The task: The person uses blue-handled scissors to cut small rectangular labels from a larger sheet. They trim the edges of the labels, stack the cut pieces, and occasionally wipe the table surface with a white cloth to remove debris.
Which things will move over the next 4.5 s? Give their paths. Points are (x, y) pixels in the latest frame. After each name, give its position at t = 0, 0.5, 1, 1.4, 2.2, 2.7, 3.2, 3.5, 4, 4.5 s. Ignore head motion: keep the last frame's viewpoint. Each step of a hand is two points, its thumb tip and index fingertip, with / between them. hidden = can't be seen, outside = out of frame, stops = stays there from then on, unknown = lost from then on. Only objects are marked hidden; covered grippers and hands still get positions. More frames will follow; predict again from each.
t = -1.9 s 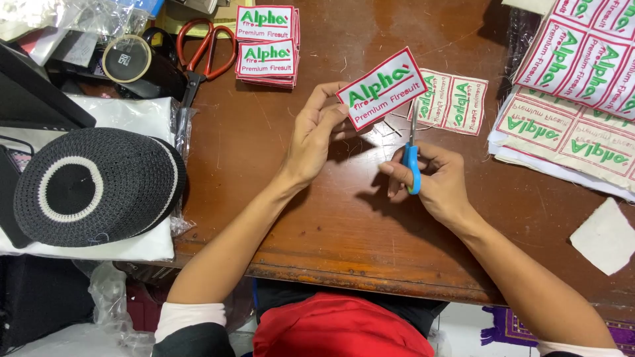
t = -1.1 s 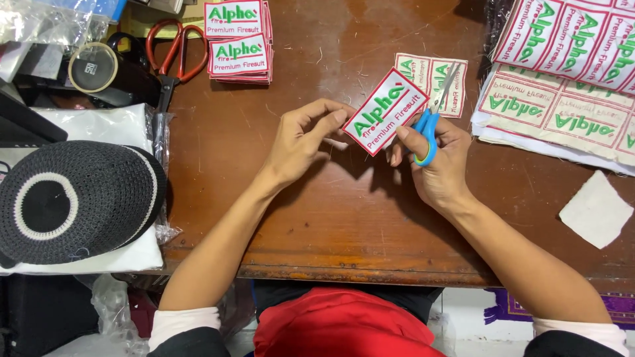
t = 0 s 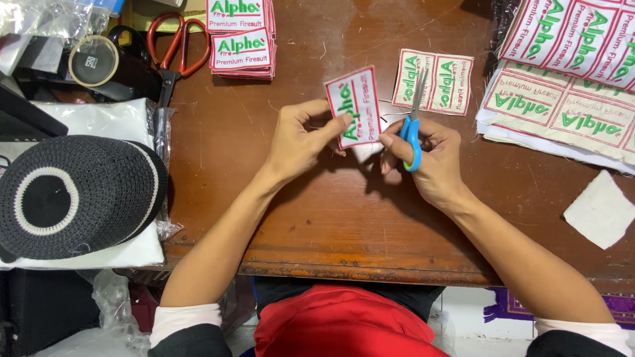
red-bordered Alpha fabric label: (354, 108) (346, 91) (356, 140) (349, 135) (315, 86) (321, 89) stops
blue-handled scissors: (413, 125) (385, 149) (422, 117) (408, 124) (376, 152) stops
left hand: (355, 118)/(356, 115) (345, 101)/(344, 92) (351, 138)/(363, 113) (354, 138)/(357, 122) (347, 112)/(340, 108) (353, 116)/(347, 110) stops
right hand: (381, 134)/(384, 133) (361, 168)/(371, 168) (385, 124)/(391, 114) (380, 136)/(384, 137) (355, 181)/(362, 169) (351, 182)/(362, 172) (351, 182)/(362, 173) (353, 178)/(363, 173) (351, 182)/(362, 175) (350, 183)/(361, 174)

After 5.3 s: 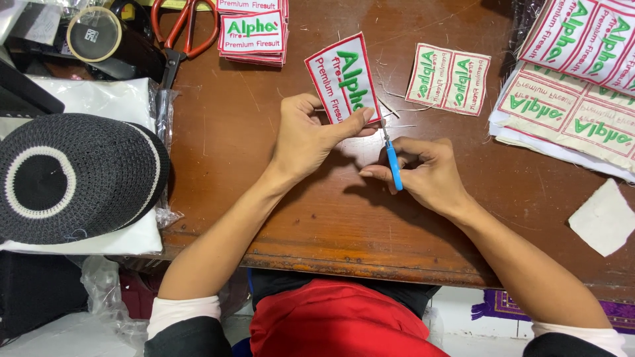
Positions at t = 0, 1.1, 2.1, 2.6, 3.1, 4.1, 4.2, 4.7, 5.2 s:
red-bordered Alpha fabric label: (343, 82) (364, 142) (367, 141) (370, 146) (383, 99) (381, 98) (370, 92) (373, 94) (377, 89)
blue-handled scissors: (390, 148) (408, 139) (395, 154) (396, 146) (449, 108) (450, 111) (446, 114) (391, 149) (395, 145)
left hand: (375, 114)/(368, 105) (383, 123)/(385, 116) (372, 110)/(372, 103) (379, 116)/(379, 106) (367, 126)/(380, 115) (368, 112)/(359, 85) (368, 114)/(356, 74) (379, 110)/(370, 83) (366, 103)/(366, 82)
right hand: (365, 172)/(378, 170) (381, 155)/(384, 150) (369, 176)/(378, 170) (371, 167)/(380, 163) (415, 114)/(417, 104) (414, 119)/(418, 125) (411, 124)/(416, 130) (374, 179)/(376, 175) (372, 174)/(378, 170)

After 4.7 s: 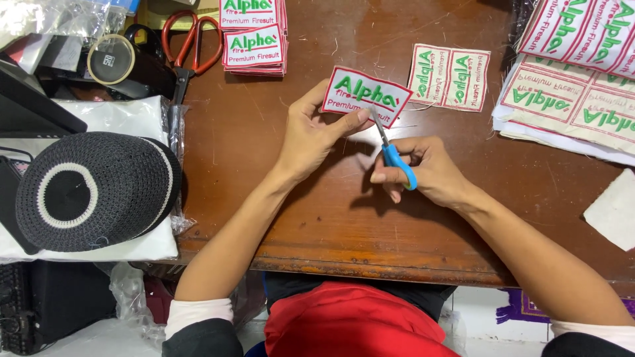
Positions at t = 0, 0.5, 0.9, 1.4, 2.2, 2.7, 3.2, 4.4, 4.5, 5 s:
red-bordered Alpha fabric label: (366, 97) (370, 92) (378, 93) (381, 93) (380, 94) (381, 88) (382, 90) (390, 114) (394, 120) (396, 111)
blue-handled scissors: (388, 149) (392, 145) (387, 152) (389, 149) (388, 148) (386, 148) (388, 149) (454, 105) (445, 105) (441, 110)
left hand: (372, 112)/(362, 87) (360, 105)/(359, 85) (364, 111)/(366, 87) (359, 105)/(360, 104) (367, 106)/(369, 105) (364, 99)/(368, 100) (368, 102)/(372, 101) (361, 114)/(355, 78) (366, 114)/(358, 80) (374, 120)/(374, 101)
right hand: (373, 180)/(375, 176) (370, 175)/(376, 171) (369, 184)/(374, 178) (371, 179)/(378, 175) (371, 178)/(376, 172) (369, 179)/(372, 172) (371, 179)/(375, 175) (410, 109)/(431, 102) (411, 116)/(428, 107) (401, 117)/(422, 107)

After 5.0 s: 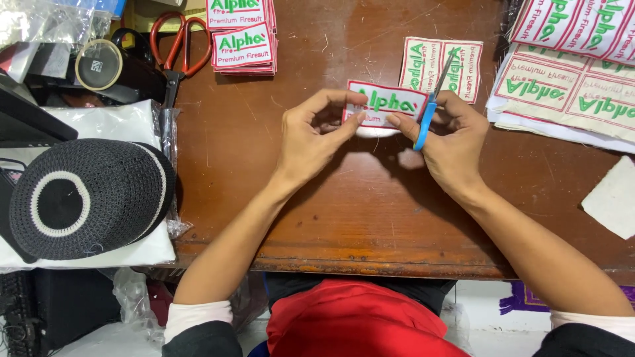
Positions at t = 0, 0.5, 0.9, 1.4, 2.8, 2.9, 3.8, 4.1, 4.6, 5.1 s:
red-bordered Alpha fabric label: (386, 107) (376, 146) (387, 130) (384, 129) (380, 131) (378, 130) (361, 111) (361, 115) stops
blue-handled scissors: (432, 104) (421, 110) (435, 108) (433, 114) (429, 116) (428, 116) (391, 149) stops
left hand: (364, 117)/(363, 97) (367, 131)/(371, 114) (373, 128)/(375, 116) (376, 131)/(379, 123) (372, 126)/(368, 122) (372, 126)/(368, 122) (358, 103)/(356, 82) (360, 109)/(359, 86) stops
right hand: (392, 112)/(413, 102) (389, 121)/(403, 109) (394, 119)/(414, 110) (395, 123)/(412, 113) (390, 126)/(407, 113) (390, 125)/(407, 114) (386, 185)/(383, 184) (386, 181)/(384, 181) (383, 181)/(381, 180) (381, 181)/(383, 180)

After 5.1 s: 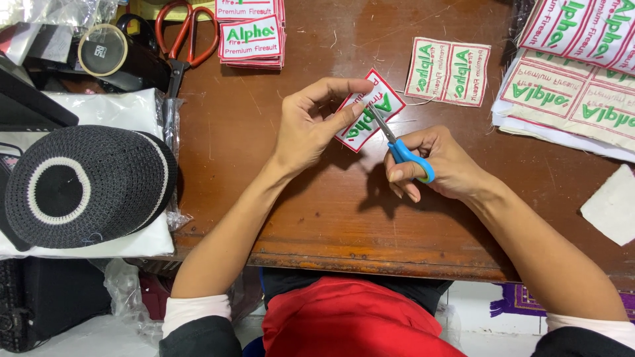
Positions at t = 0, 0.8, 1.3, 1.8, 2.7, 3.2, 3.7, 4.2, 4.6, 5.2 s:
blue-handled scissors: (395, 145) (393, 144) (389, 160) (395, 146) (394, 145) (394, 147) (395, 145) (414, 124) (422, 108) (425, 111)
left hand: (368, 106)/(369, 80) (365, 106)/(368, 80) (364, 101)/(365, 75) (366, 106)/(367, 82) (363, 106)/(366, 81) (364, 106)/(364, 81) (361, 107)/(364, 83) (357, 99)/(334, 50) (371, 108)/(364, 81) (335, 71)/(345, 77)
right hand: (386, 179)/(388, 178) (383, 180)/(393, 179) (381, 201)/(386, 190) (383, 183)/(392, 182) (383, 180)/(396, 181) (383, 181)/(394, 182) (383, 180)/(398, 182) (387, 151)/(394, 151) (393, 128)/(399, 127) (395, 128)/(402, 125)

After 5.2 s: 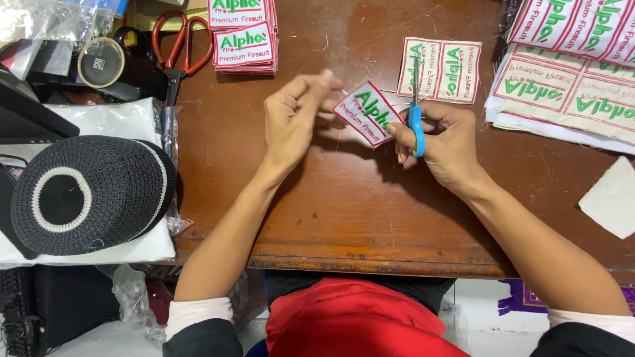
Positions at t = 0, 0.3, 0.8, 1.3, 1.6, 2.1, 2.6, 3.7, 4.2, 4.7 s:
red-bordered Alpha fabric label: (369, 113) (373, 110) (371, 105) (344, 137) (344, 140) (343, 145) (340, 143) (367, 132) (357, 122) (231, 30)
blue-handled scissors: (415, 110) (417, 108) (420, 105) (392, 123) (388, 126) (389, 127) (393, 122) (409, 111) stops
left hand: (324, 75)/(335, 80) (352, 98)/(343, 82) (353, 99)/(346, 82) (346, 106)/(346, 100) (344, 111)/(346, 112) (344, 112)/(346, 116) (343, 112)/(344, 117) (365, 121)/(361, 114) (359, 138)/(353, 103) (233, 49)/(221, 29)
right hand: (386, 128)/(393, 125) (389, 126)/(396, 123) (389, 123)/(396, 121) (402, 127)/(403, 116) (407, 133)/(406, 122) (411, 130)/(409, 126) (412, 127)/(411, 122) (383, 133)/(386, 130) (382, 135)/(387, 127) (381, 129)/(386, 130)

